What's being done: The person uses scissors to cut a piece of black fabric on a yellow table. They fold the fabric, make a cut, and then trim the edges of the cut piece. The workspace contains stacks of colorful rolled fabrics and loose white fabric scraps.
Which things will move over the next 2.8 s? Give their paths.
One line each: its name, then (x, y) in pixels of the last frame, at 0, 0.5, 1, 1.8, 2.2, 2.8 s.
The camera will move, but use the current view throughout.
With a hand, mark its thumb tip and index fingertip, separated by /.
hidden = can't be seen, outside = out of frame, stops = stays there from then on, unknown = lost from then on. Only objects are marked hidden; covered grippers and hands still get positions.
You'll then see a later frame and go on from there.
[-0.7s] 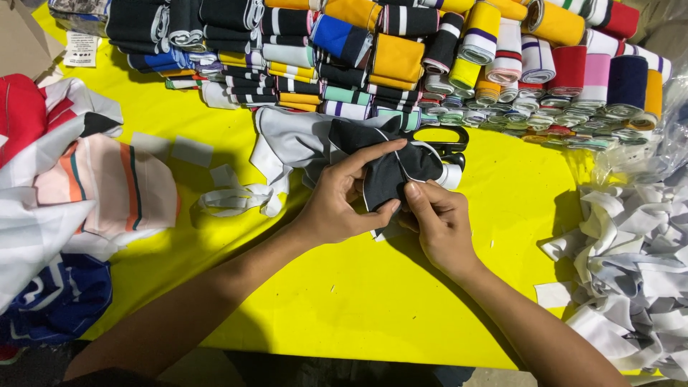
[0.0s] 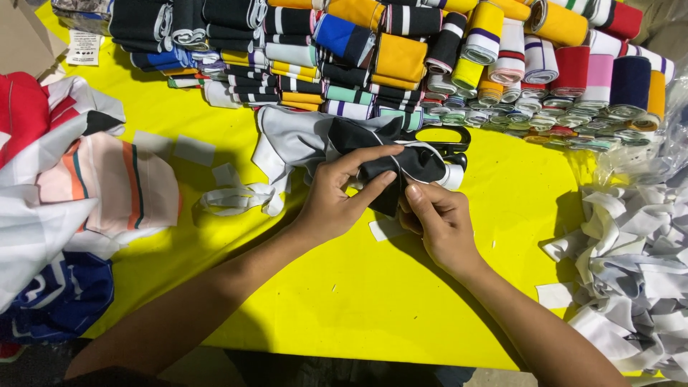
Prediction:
left hand: (390, 178)/(401, 147) (391, 197)/(396, 150) stops

